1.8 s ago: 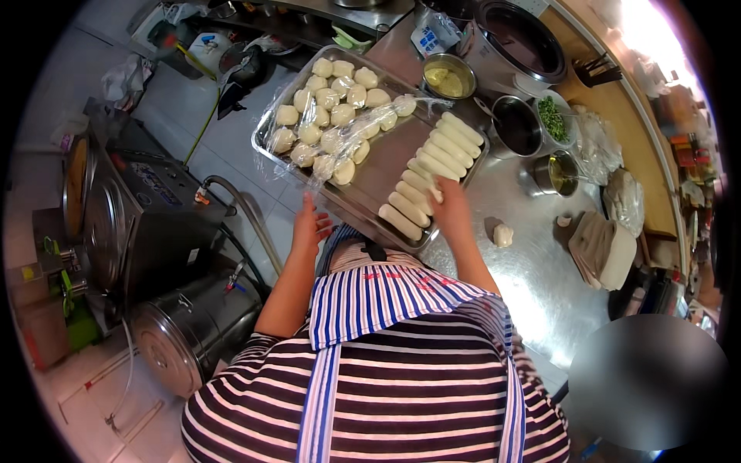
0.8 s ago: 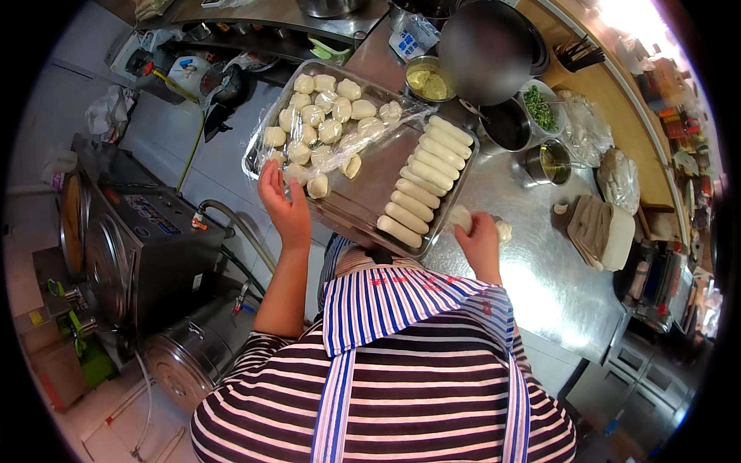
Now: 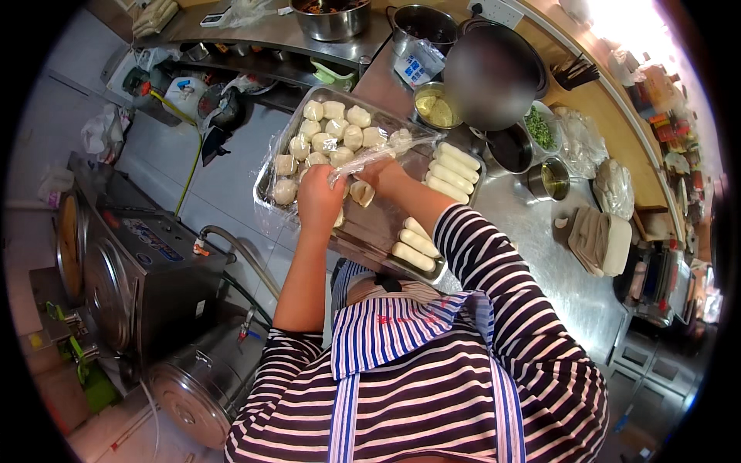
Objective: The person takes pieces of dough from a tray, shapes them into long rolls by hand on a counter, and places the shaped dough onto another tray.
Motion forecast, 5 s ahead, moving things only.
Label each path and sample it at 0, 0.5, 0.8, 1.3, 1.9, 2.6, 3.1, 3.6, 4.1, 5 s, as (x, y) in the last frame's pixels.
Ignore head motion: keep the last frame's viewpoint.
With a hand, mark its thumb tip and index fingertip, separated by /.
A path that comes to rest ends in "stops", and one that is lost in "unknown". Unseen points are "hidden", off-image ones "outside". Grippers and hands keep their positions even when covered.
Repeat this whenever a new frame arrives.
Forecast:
white dough piece: hidden (488, 221) (492, 246) stops
white dough piece: hidden (384, 157) (384, 157) (403, 184) (504, 256) (518, 265) (518, 269) (504, 279) (344, 324) (325, 217)
clear plastic wrap: (326, 146) (335, 151) (340, 152) (338, 163) stops
left hand: (344, 177)/(332, 172) (343, 180)/(333, 179) (349, 192)/(340, 186) (347, 223)/(338, 209) (504, 235)/(506, 248) (504, 272)/(524, 245) (508, 277)/(522, 251) (503, 268)/(502, 256) (335, 306)/(343, 301) (305, 205)/(317, 188)
right hand: (367, 179)/(361, 175) (480, 228)/(494, 209) (406, 196)/(408, 175) (399, 197)/(411, 179) (513, 267)/(527, 253) (515, 274)/(527, 264) (515, 275)/(523, 271) (539, 277)/(541, 277) (424, 259)/(424, 252) (313, 217)/(326, 206)

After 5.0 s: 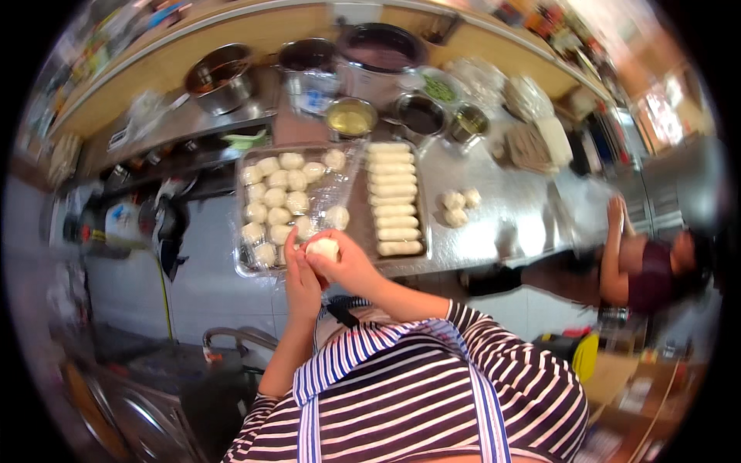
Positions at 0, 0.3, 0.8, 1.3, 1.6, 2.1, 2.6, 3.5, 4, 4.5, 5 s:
white dough ball: (456, 216) (456, 216) (456, 216) (456, 216) (456, 216) (456, 216) (456, 216) (456, 216) (439, 210) (450, 152) (450, 152)
white dough piece: (453, 200) (453, 200) (447, 200) (474, 203) (470, 214) (505, 195) (504, 195) (496, 206) (467, 195) (467, 206) (488, 207)
white dough piece: (322, 250) (477, 252) (517, 233) (519, 214) (523, 205) (525, 201) (533, 217) (531, 221) (448, 232) (514, 205) (519, 217)
left hand: (298, 251)/(298, 233) (426, 211)/(426, 204) (450, 207)/(439, 193) (461, 186)/(474, 192) (461, 199)/(469, 195) (485, 171)/(509, 180) (494, 173)/(502, 177) (489, 184)/(494, 194) (453, 177)/(466, 178) (456, 190)/(466, 191) (475, 183)/(487, 198)
right hand: (312, 256)/(315, 242) (492, 237)/(478, 232) (521, 222)/(513, 221) (522, 202)/(519, 198) (527, 191)/(522, 188) (533, 183)/(526, 183) (533, 198)/(533, 200) (530, 202)/(533, 211) (444, 216)/(432, 223) (518, 191)/(511, 191) (517, 192)/(520, 207)

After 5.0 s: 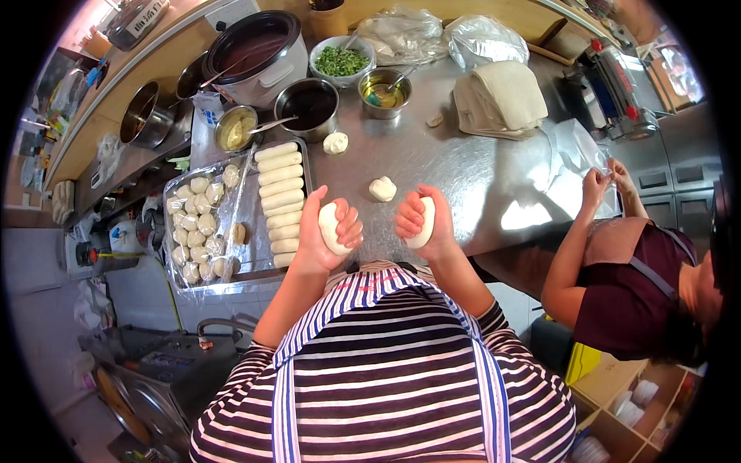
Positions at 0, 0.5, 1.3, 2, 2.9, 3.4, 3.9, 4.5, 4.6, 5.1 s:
white dough piece: (332, 228) (349, 222) (348, 223) (343, 221) (324, 244) (360, 203) hidden hidden hidden (363, 202)
white dough piece: (423, 222) (413, 225) (417, 223) (430, 218) (399, 182) (429, 208) (420, 212) stops
left hand: (327, 192)/(338, 214) (342, 189)/(362, 194) (343, 186)/(362, 194) (335, 191)/(357, 194) (314, 210)/(325, 232) (384, 190)/(374, 174) (382, 184)/(370, 162) (372, 166)/(360, 147) (371, 177)/(357, 156) (372, 180)/(363, 160)
right hand: (422, 185)/(423, 209) (427, 191)/(407, 204) (429, 191)/(407, 195) (431, 188)/(417, 196) (394, 166)/(397, 176) (407, 168)/(418, 149) (396, 181)/(409, 154) (395, 179)/(405, 152) (400, 183)/(409, 157) (400, 175)/(410, 149)

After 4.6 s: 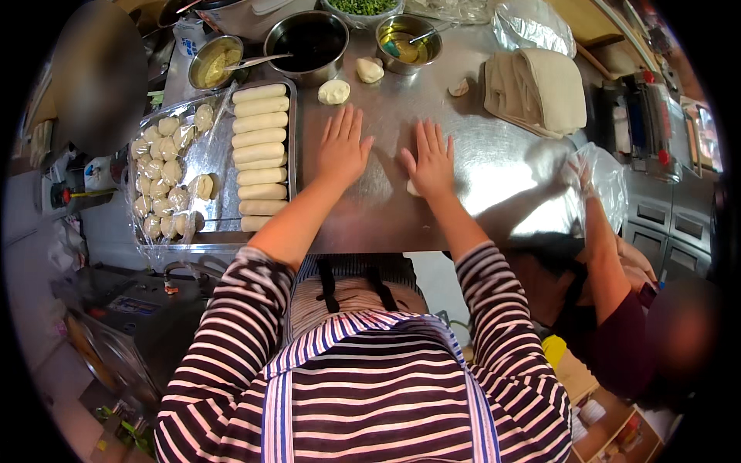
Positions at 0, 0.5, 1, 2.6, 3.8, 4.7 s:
white dough piece: hidden (356, 167) (354, 166) (362, 169) (342, 220) (347, 222)
white dough piece: (420, 189) (424, 186) (427, 184) (430, 183) (429, 238) (427, 225)
left hand: (370, 139)/(358, 111) (371, 143)/(365, 117) (372, 129)/(371, 104) (387, 145)/(395, 125) (358, 242)/(371, 222) (352, 231)/(363, 215)
right hand: (403, 153)/(420, 125) (405, 144)/(424, 116) (412, 145)/(427, 118) (418, 151)/(420, 133) (407, 259)/(408, 236) (425, 229)/(422, 212)

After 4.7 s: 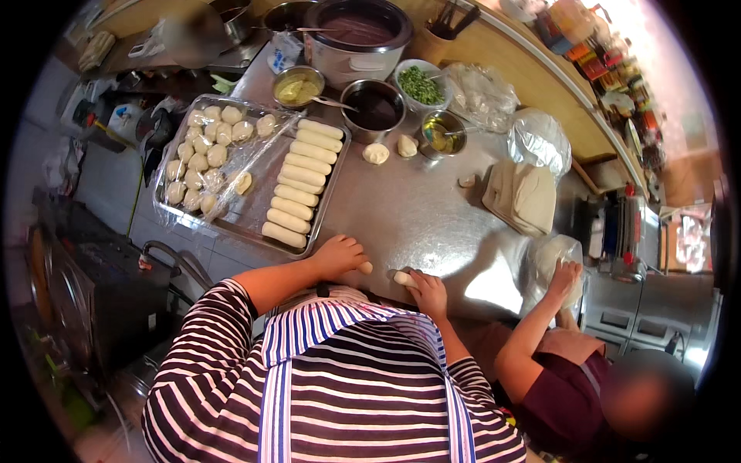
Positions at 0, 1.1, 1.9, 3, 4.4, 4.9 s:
white dough piece: (351, 260) (286, 221) (299, 203) stops
white dough piece: (415, 282) (305, 199) stops
left hand: (351, 270)/(366, 259) (295, 202)/(297, 197) (283, 178)/(281, 168) (289, 190)/(288, 179) (296, 162)/(294, 159) (299, 170)/(297, 165)
right hand: (411, 286)/(412, 271) (362, 202)/(361, 192) (352, 226)/(351, 221) (302, 188)/(305, 187) (383, 210)/(374, 209) (379, 210)/(368, 214)

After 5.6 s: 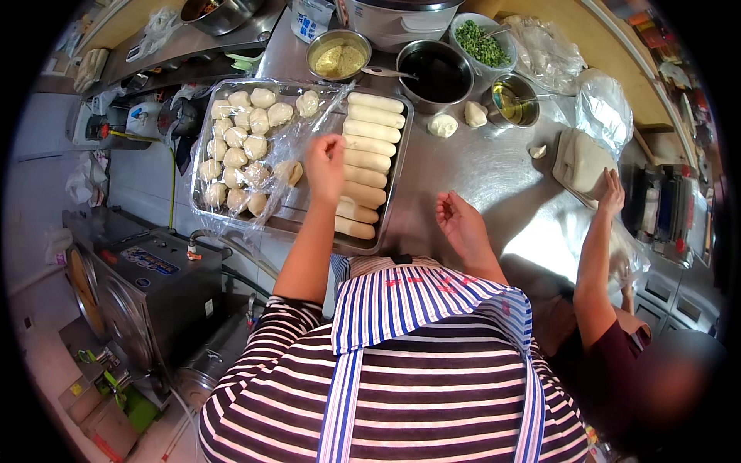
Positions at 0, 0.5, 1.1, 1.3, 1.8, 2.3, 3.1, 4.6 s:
left hand: (347, 146)/(345, 143) (411, 211)/(408, 205) (358, 150)/(356, 148) (360, 151)/(357, 150) (358, 145)/(357, 145) (419, 205)/(416, 203) (381, 122)/(379, 119) (424, 130)/(418, 127)
right hand: (453, 194)/(438, 195) (423, 208)/(415, 207) (434, 204)/(425, 198) (435, 203)/(427, 198) (439, 202)/(429, 197) (429, 203)/(420, 205) (460, 200)/(447, 201) (486, 237)/(484, 228)

